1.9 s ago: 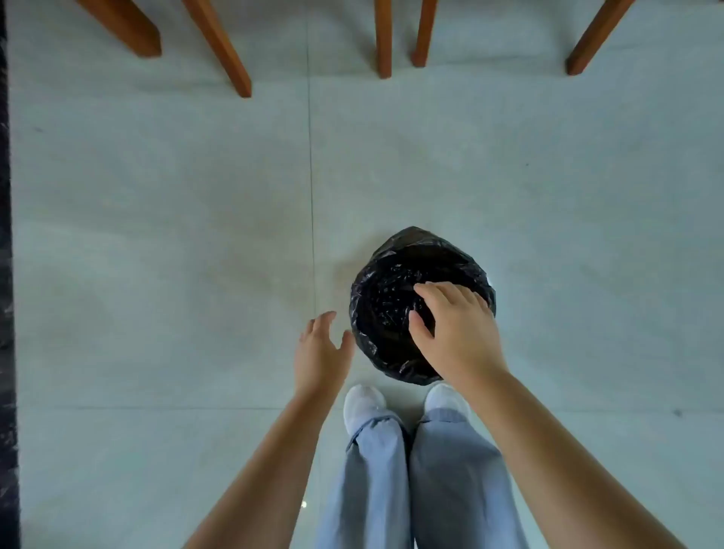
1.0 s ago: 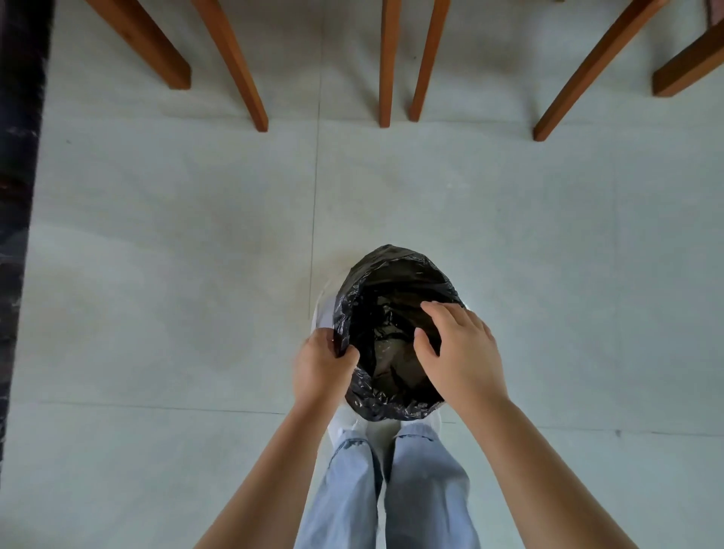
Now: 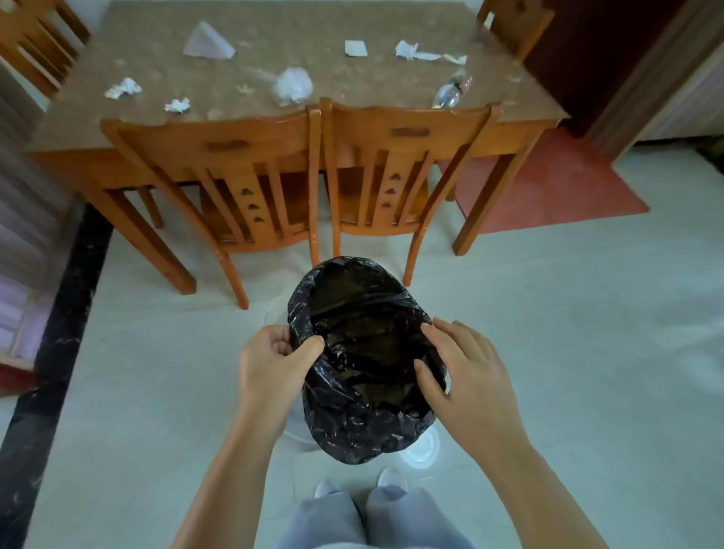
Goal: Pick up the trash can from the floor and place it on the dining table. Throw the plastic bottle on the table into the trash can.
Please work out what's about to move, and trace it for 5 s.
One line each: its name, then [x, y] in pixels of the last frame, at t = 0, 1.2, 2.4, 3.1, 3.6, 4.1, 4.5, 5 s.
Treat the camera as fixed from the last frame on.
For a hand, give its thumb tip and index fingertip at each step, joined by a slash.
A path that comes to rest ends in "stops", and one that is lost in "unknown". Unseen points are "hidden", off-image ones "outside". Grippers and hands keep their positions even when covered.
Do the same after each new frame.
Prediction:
trash can with black liner: [360, 360] outside outside outside outside outside outside outside
plastic bottle with green label: [451, 93] [451, 93] [451, 93] [451, 89] [470, 14] outside [463, 20] outside
left hand: [318, 339]/[304, 345] outside outside outside/[434, 3] outside outside outside/[448, 3] outside
right hand: [419, 364]/[425, 329] [613, 49]/[615, 24] [467, 75]/[455, 63] [465, 92]/[455, 81] [481, 32]/[483, 24] [487, 2]/outside [471, 15]/[460, 0] [493, 27]/[489, 21]

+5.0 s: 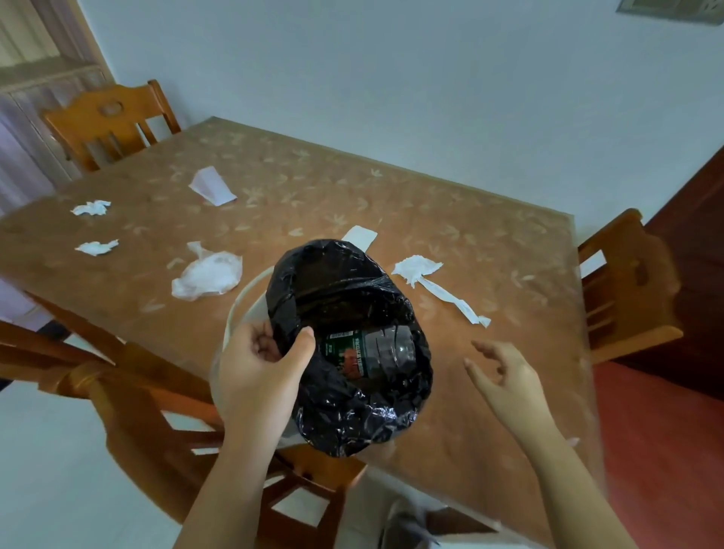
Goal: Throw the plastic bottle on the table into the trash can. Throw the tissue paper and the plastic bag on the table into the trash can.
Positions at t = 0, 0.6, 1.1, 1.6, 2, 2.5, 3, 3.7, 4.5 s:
trash can with black liner: [342, 348] [418, 271] [411, 264] [413, 272] [395, 295] [402, 298] [394, 292] [416, 281] [420, 273]
plastic bottle with green label: [353, 354] [421, 279] [410, 273] [413, 280] [401, 299] [408, 301] [401, 296] [421, 286] [423, 281]
long white paper strip: [455, 301] [455, 301] [453, 288] [468, 280] [497, 277] [482, 247] [414, 270] [445, 258] [454, 255]
large crumpled white tissue: [416, 267] [416, 267] [416, 267] [430, 270] [501, 336] [493, 338] [493, 338] [493, 338] [485, 338]
left hand: [309, 325]/[289, 340] [392, 260]/[379, 276] [383, 255]/[370, 270] [385, 259]/[367, 276] [364, 274]/[342, 297] [370, 274]/[348, 294] [360, 267]/[344, 286] [388, 260]/[373, 273] [388, 261]/[377, 270]
right hand: [464, 362]/[467, 344] [487, 312]/[488, 302] [465, 307]/[464, 302] [470, 295]/[475, 297] [494, 281]/[493, 276] [475, 260]/[482, 252] [427, 277]/[426, 270] [501, 276]/[500, 269] [496, 346]/[493, 338]

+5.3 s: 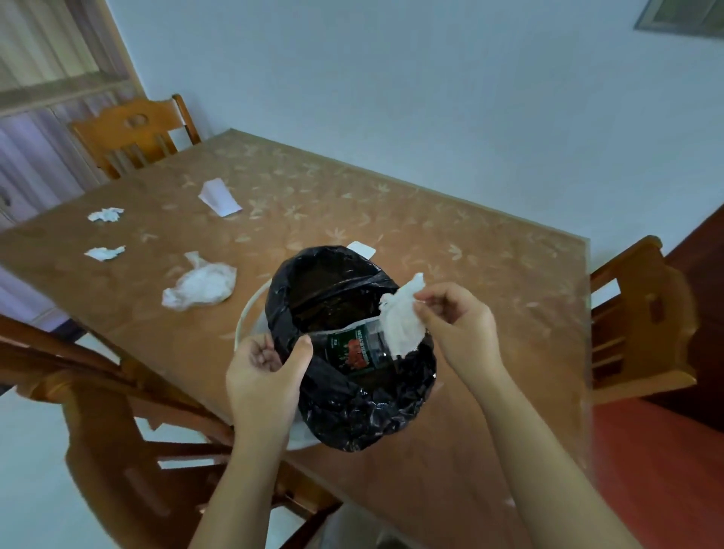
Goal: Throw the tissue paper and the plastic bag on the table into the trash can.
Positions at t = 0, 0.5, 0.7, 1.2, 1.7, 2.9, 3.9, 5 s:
trash can with black liner: [344, 348] [268, 359] [223, 344] [55, 312] [2, 255] [232, 151] [247, 154] [144, 183]
plastic bottle with green label: [354, 348] [285, 357] [240, 343] [68, 323] [20, 265] [239, 161] [250, 164] [146, 189]
long white paper strip: [356, 325] [303, 321] [257, 305] [91, 281] [42, 235] [255, 151] [265, 153] [159, 177]
flat white paper square: [361, 250] [361, 250] [361, 250] [361, 250] [361, 250] [361, 250] [344, 268] [203, 175]
left hand: [300, 336]/[266, 367] [208, 356]/[180, 391] [160, 348]/[139, 383] outside outside [225, 145]/[217, 152] [229, 149]/[222, 152] [120, 170]/[112, 179]
right hand: [415, 306]/[414, 300] [377, 318]/[374, 301] [363, 321]/[365, 302] [246, 340]/[259, 321] [214, 324]/[232, 308] [325, 254]/[333, 248] [335, 273]/[336, 274] [187, 177]/[171, 173]

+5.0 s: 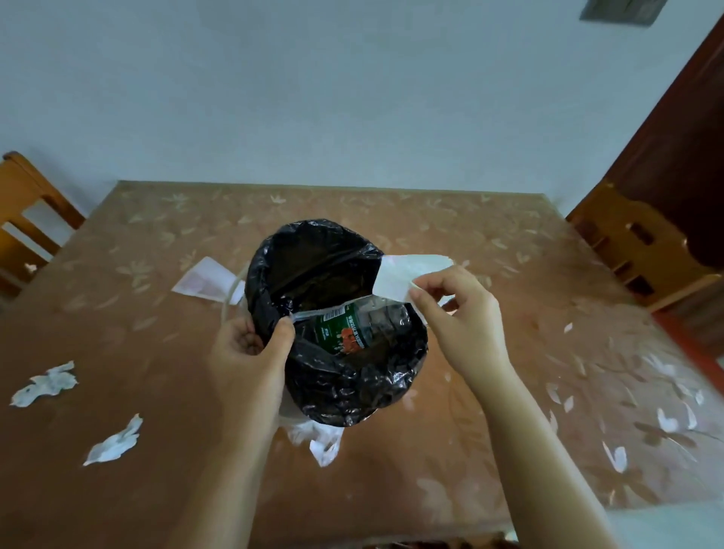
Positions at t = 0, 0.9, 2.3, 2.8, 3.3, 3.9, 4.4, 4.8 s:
trash can with black liner: [333, 321] [252, 348] outside [53, 379] [32, 393] [49, 422] outside outside
plastic bottle with green label: [344, 329] [268, 354] outside [70, 387] [50, 401] [66, 427] outside outside
long white paper strip: [356, 303] [279, 323] [13, 396] [100, 350] [85, 362] [56, 399] [4, 406] outside
crumpled clear plastic bag: [318, 439] [318, 439] [318, 439] [318, 439] [305, 391] [187, 332] outside outside
left hand: [283, 320]/[268, 338] [194, 351]/[181, 367] outside outside outside outside outside outside
right hand: [411, 289]/[411, 295] [330, 311]/[322, 299] [288, 433]/[303, 412] [314, 406]/[328, 386] [313, 404]/[310, 405] [205, 351]/[202, 347] [8, 399]/outside outside

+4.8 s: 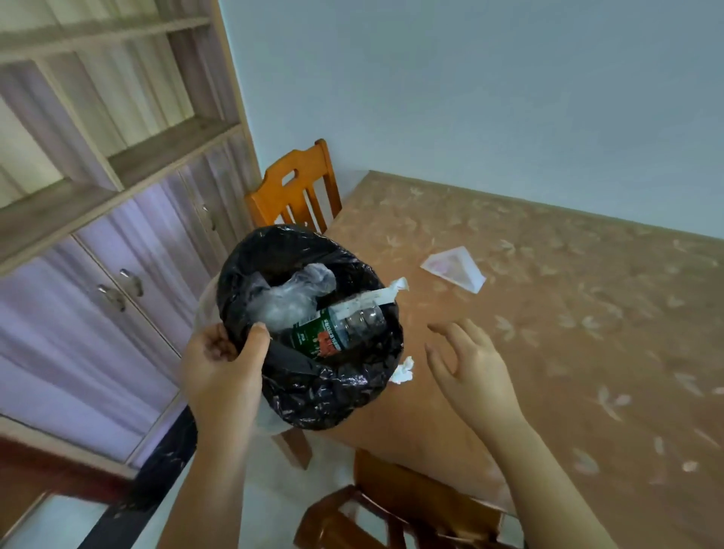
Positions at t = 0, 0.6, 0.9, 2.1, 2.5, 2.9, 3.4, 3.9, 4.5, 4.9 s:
trash can with black liner: [307, 327] [112, 333] [164, 297] [313, 224] [301, 218] [296, 207] [287, 206] [253, 188] [270, 174] [319, 168]
plastic bottle with green label: [324, 334] [126, 340] [173, 304] [315, 232] [304, 225] [300, 214] [289, 216] [255, 192] [270, 179] [319, 175]
long white paper strip: [360, 301] [165, 313] [206, 283] [339, 228] [327, 221] [324, 210] [338, 206] [275, 185] [286, 174] [335, 175]
crumpled clear plastic bag: [288, 300] [111, 307] [162, 274] [318, 211] [306, 204] [302, 190] [296, 187] [262, 175] [283, 163] [329, 159]
small crumpled white tissue: [403, 370] [403, 370] [403, 370] [396, 370] [384, 363] [397, 258] [293, 205] hidden hidden hidden
left hand: [256, 324]/[244, 338] [66, 327]/[62, 336] [135, 292]/[116, 300] [295, 209]/[293, 209] [283, 200]/[280, 202] [278, 188]/[278, 189] [274, 192]/[269, 189] [238, 173]/[245, 177] [261, 160]/[268, 167] [312, 156]/[310, 155]
right hand: [432, 345]/[430, 326] [297, 379]/[311, 361] [316, 355]/[329, 341] [390, 376]/[400, 370] [394, 369]/[392, 371] [403, 264]/[395, 259] [302, 197]/[310, 192] [317, 217]/[318, 215] [319, 270]/[326, 268] [345, 302]/[356, 301]

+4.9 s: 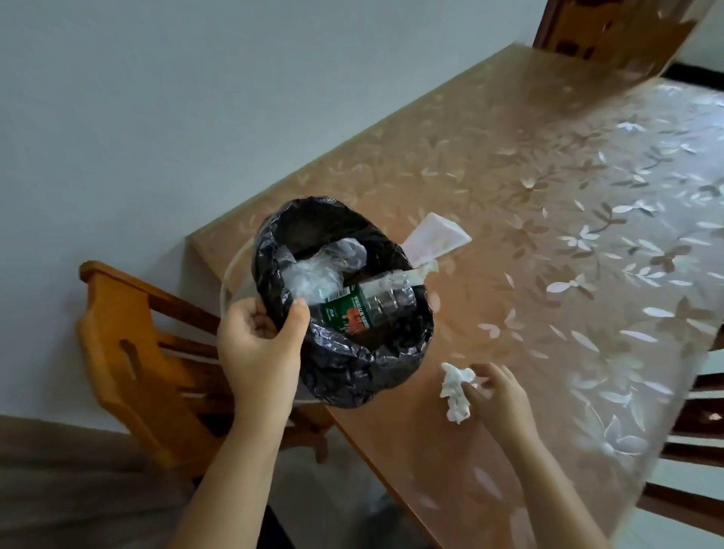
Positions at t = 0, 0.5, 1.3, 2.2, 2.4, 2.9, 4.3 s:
trash can with black liner: [337, 302] [330, 284] [308, 278] [242, 276] [237, 259] [290, 185] [284, 181]
plastic bottle with green label: [353, 310] [345, 292] [323, 285] [254, 282] [248, 266] [301, 192] [295, 186]
long white paper strip: [387, 283] [378, 266] [362, 265] [285, 261] [279, 245] [328, 173] [324, 166]
crumpled clear plastic bag: [320, 273] [314, 257] [298, 241] [231, 239] [227, 228] [280, 161] [273, 159]
small twisted white tissue: [456, 392] [447, 401] [450, 295] [211, 260] [207, 245] [264, 177] [259, 177]
translucent triangular plastic container: [434, 239] [434, 239] [434, 239] [434, 239] [434, 239] [434, 239] [420, 223]
left hand: [300, 298]/[285, 302] [286, 280]/[277, 278] [264, 261]/[260, 265] [198, 260]/[199, 264] [199, 245]/[199, 248] [257, 173]/[251, 183] [246, 170]/[241, 175]
right hand: [466, 385]/[467, 370] [451, 379]/[452, 389] [471, 281]/[480, 292] [336, 267]/[331, 250] [360, 273]/[357, 260] [426, 234]/[436, 218] [423, 221]/[449, 214]

